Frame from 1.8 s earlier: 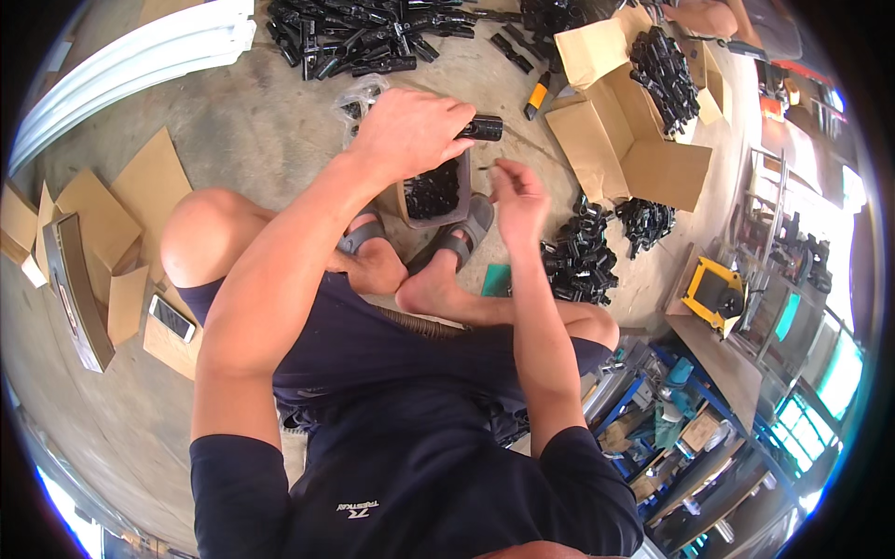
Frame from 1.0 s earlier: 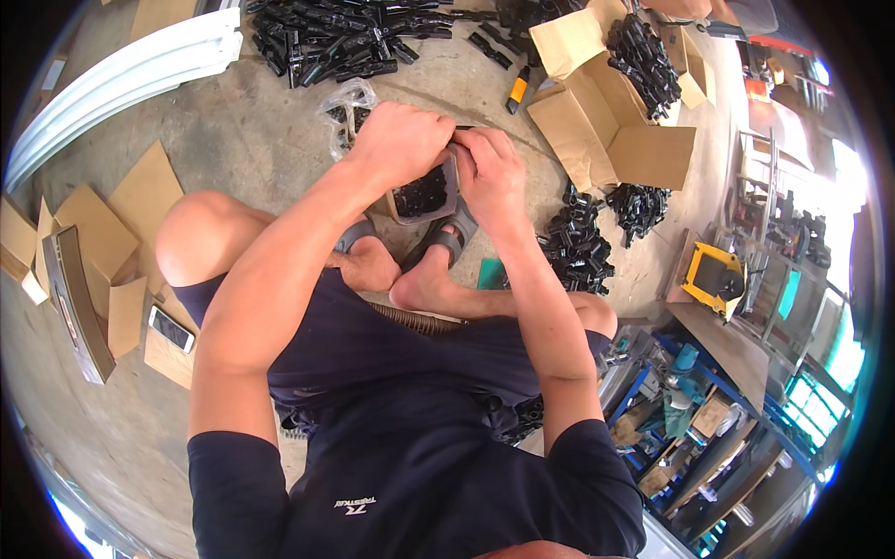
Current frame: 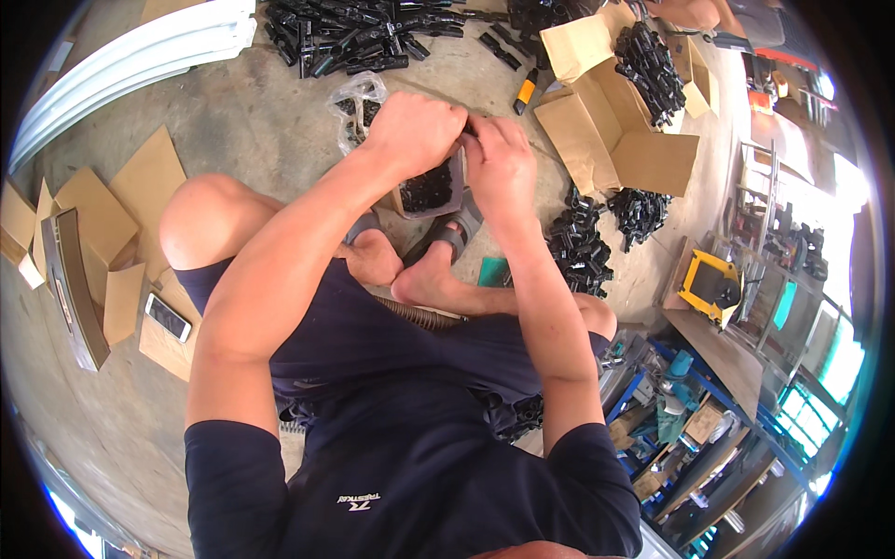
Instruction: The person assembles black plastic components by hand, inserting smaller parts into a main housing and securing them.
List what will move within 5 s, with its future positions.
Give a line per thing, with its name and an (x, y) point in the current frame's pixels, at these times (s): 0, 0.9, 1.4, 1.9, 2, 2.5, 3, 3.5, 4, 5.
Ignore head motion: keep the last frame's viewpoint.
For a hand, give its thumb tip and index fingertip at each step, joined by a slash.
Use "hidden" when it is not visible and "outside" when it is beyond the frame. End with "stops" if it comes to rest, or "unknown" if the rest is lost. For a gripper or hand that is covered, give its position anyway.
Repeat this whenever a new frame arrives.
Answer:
black three-way pipe joint: (466, 127) (488, 143) (507, 142) (513, 139) (515, 137) (520, 199) (509, 167) (479, 83) (399, 3) (438, 56)
left hand: (454, 142)/(442, 128) (496, 162)/(497, 136) (496, 149)/(523, 124) (494, 147)/(511, 123) (482, 143)/(501, 118) (472, 207)/(500, 157) (464, 181)/(482, 144) (455, 84)/(457, 54) outside (432, 29)/(429, 24)
right hand: (472, 139)/(476, 116) (499, 154)/(503, 129) (514, 153)/(526, 128) (515, 153)/(529, 126) (506, 151)/(527, 125) (493, 224)/(566, 169) (499, 188)/(533, 149) (530, 72)/(515, 55) (360, 144)/(362, 142) (458, 108)/(456, 100)

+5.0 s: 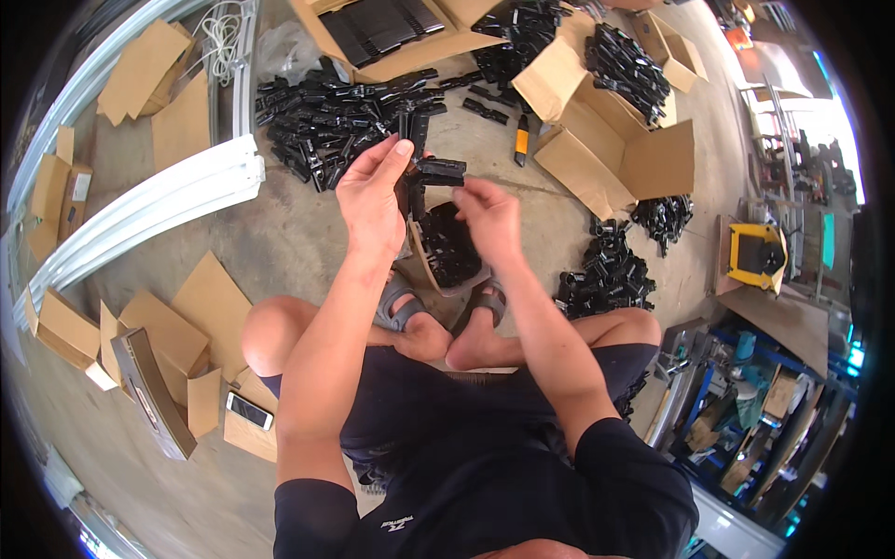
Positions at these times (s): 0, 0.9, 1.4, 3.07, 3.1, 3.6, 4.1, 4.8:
black three-way pipe joint: (420, 168) (461, 193) (470, 198) (495, 189) (496, 190) (503, 195) (489, 198) (478, 195)
left hand: (406, 146)/(403, 139) (457, 182)/(452, 166) (465, 188)/(461, 173) (488, 191)/(483, 178) (490, 192)/(484, 178) (491, 191)/(487, 179) (480, 191)/(478, 178) (474, 189)/(470, 176)
right hand: (458, 195)/(454, 186) (476, 184)/(473, 184) (489, 194)/(485, 195) (505, 195)/(498, 195) (506, 195)/(500, 195) (517, 185)/(503, 185) (501, 195)/(498, 196) (491, 200)/(483, 195)

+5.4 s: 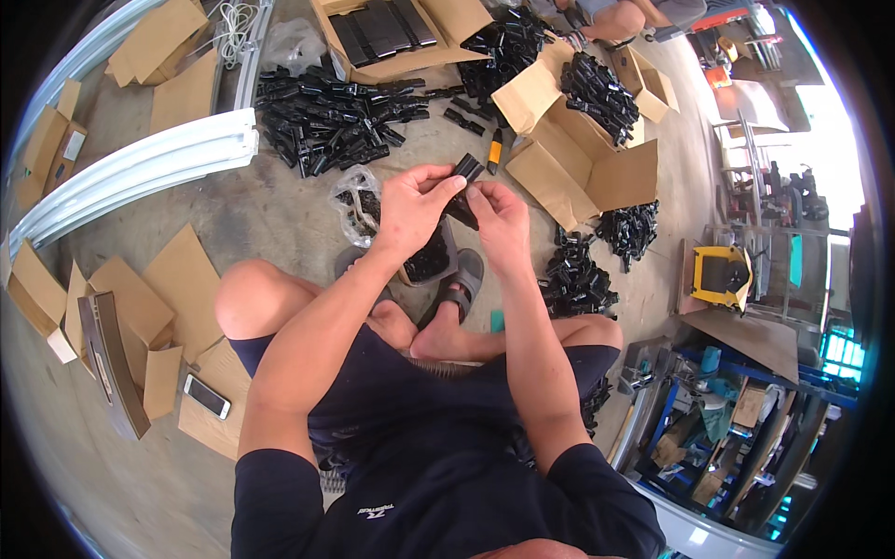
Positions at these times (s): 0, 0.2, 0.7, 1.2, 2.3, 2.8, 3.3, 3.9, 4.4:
black three-way pipe joint: (461, 189) (458, 187) (531, 223) (611, 404) hidden hidden hidden hidden hidden
open cardboard box with a row of joint pieces: (564, 157) (564, 157) (564, 157) (564, 157) (564, 157) (564, 157) (565, 157) (547, 171) (521, 185)
cardboard flap: (624, 176) (624, 176) (624, 176) (624, 176) (624, 176) (624, 176) (624, 176) (582, 215) (567, 256)
plastic tub of black bolts: (428, 254) (428, 254) (428, 254) (428, 254) (419, 240) (421, 237) (446, 235) stops
left hand: (461, 180)/(456, 171) (453, 176)/(451, 169) (434, 175)/(439, 175) (444, 222)/(444, 223) (282, 91)/(288, 79) (414, 129)/(417, 130) (441, 177)/(442, 192) (446, 175)/(443, 188) (443, 168)/(442, 181)
right hand: (471, 192)/(469, 191) (466, 191)/(463, 186) (553, 230)/(551, 218) (623, 406)/(620, 406) (415, 192)/(414, 190) (427, 210)/(435, 215) (543, 165)/(556, 160) (515, 202)/(522, 205) (569, 234)/(567, 241)

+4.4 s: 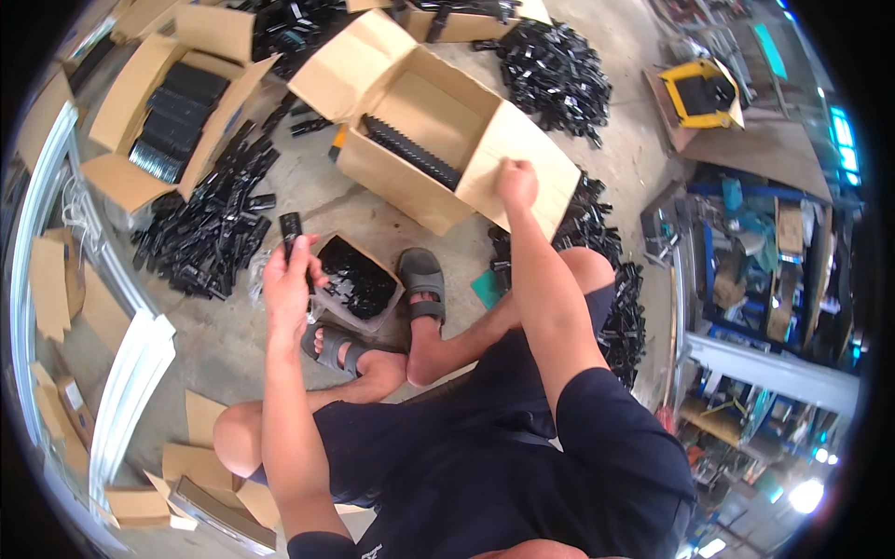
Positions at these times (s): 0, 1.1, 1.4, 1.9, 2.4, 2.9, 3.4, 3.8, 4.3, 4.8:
cardboard flap: (522, 173) (617, 71) (625, 75) (612, 86) stops
long black joint half-shell: (296, 249) (297, 251) (300, 246) (304, 244) (362, 305) (355, 323) (349, 325) (348, 326) (357, 325) (361, 326)
black angled joint piece: hidden hidden hidden (473, 143) (409, 307) (391, 322) (378, 311) (379, 311) (382, 296) (381, 296)
left hand: (302, 238)/(316, 240) (302, 237)/(312, 237) (305, 230)/(314, 231) (308, 231)/(317, 233) (374, 308)/(382, 291) (382, 325)/(371, 306) (371, 319)/(367, 313) (364, 322)/(364, 316) (344, 322)/(353, 299) (355, 322)/(358, 304)
right hand: (506, 158)/(510, 164) (463, 176)/(463, 177) (463, 173)/(463, 174) (480, 149)/(479, 147) (423, 302)/(421, 295) (391, 335)/(379, 316) (385, 330)/(374, 302) (387, 329)/(376, 300) (387, 309)/(375, 279) (387, 315)/(374, 289)

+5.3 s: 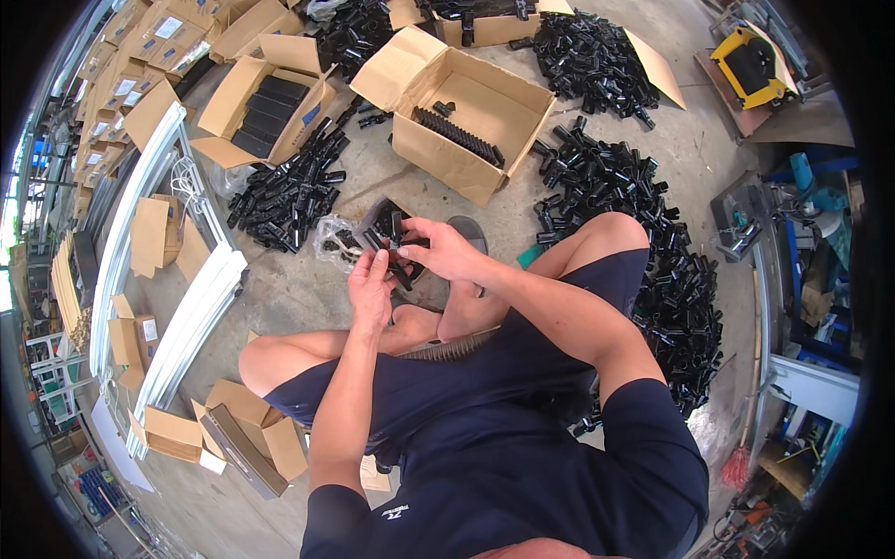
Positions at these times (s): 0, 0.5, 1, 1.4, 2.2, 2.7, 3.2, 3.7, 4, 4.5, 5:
long black joint half-shell: (387, 259) (390, 260) (382, 256) (392, 257) (370, 234) (377, 206) (366, 190) (329, 204) (339, 203) (354, 219) (381, 215)
black angled joint piece: (401, 233) (402, 234) (403, 231) (405, 213) (384, 226) (380, 199) (362, 183) (323, 203) (332, 202) (349, 218) (364, 214)
black angled joint piece: (443, 109) (443, 109) (443, 109) (443, 109) (443, 109) (443, 109) (422, 101) (339, 191) (363, 196) (370, 226) (390, 218)
left hand: (381, 252)/(388, 244) (383, 252)/(390, 244) (367, 249)/(375, 235) (396, 254)/(399, 249) (364, 230)/(380, 230) (365, 207)/(391, 207) (364, 198)/(373, 184) (344, 211)/(342, 205) (361, 215)/(350, 202) (383, 232)/(373, 201) (401, 238)/(389, 200)
right hand: (404, 252)/(396, 231) (405, 252)/(397, 230) (410, 247)/(399, 222) (410, 231)/(407, 199) (402, 210)/(404, 205) (451, 110)/(457, 103) (443, 107)/(440, 105) (368, 207)/(363, 198) (386, 220)/(394, 187) (396, 223)/(383, 194) (394, 227)/(389, 200)

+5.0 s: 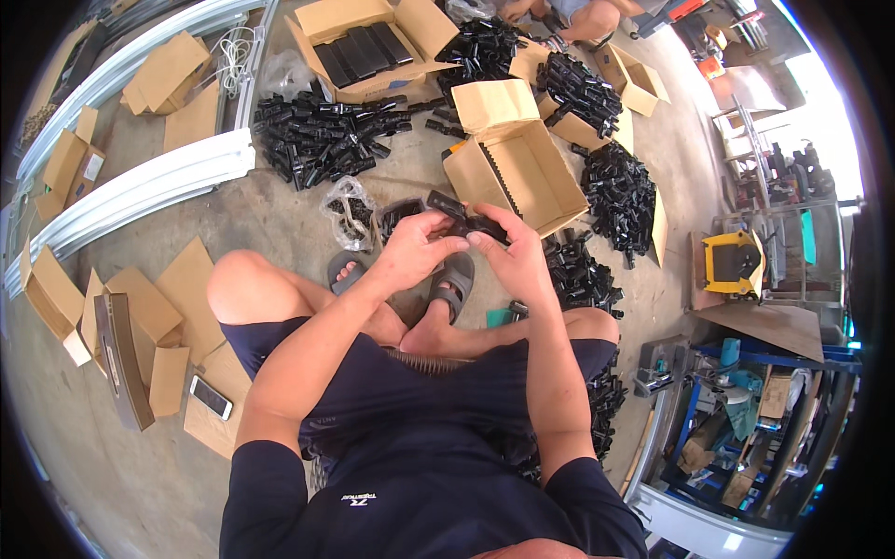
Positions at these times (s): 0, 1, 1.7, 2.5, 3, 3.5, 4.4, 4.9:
long black joint half-shell: (461, 217) (415, 156) (412, 157) (439, 173) (442, 174) (431, 163) (295, 88) (324, 99)
black angled joint piece: (446, 205) hidden hidden hidden hidden hidden (275, 93) (305, 103)
black angled joint piece: (487, 226) (436, 159) (419, 147) hidden hidden (435, 152) (313, 77) (343, 90)
left hand: (463, 245)/(468, 208) (418, 168)/(397, 123) (411, 177)/(401, 121) (433, 194)/(434, 130) (435, 191)/(433, 126) (428, 182)/(416, 131) (288, 106)/(289, 101) (318, 115)/(319, 111)
right hand: (475, 234)/(481, 210) (417, 259)/(418, 259) (408, 250)/(411, 245) (449, 174)/(446, 167) (454, 175)/(448, 165) (474, 146)/(479, 126) (358, 220)/(364, 225) (355, 209)/(356, 203)

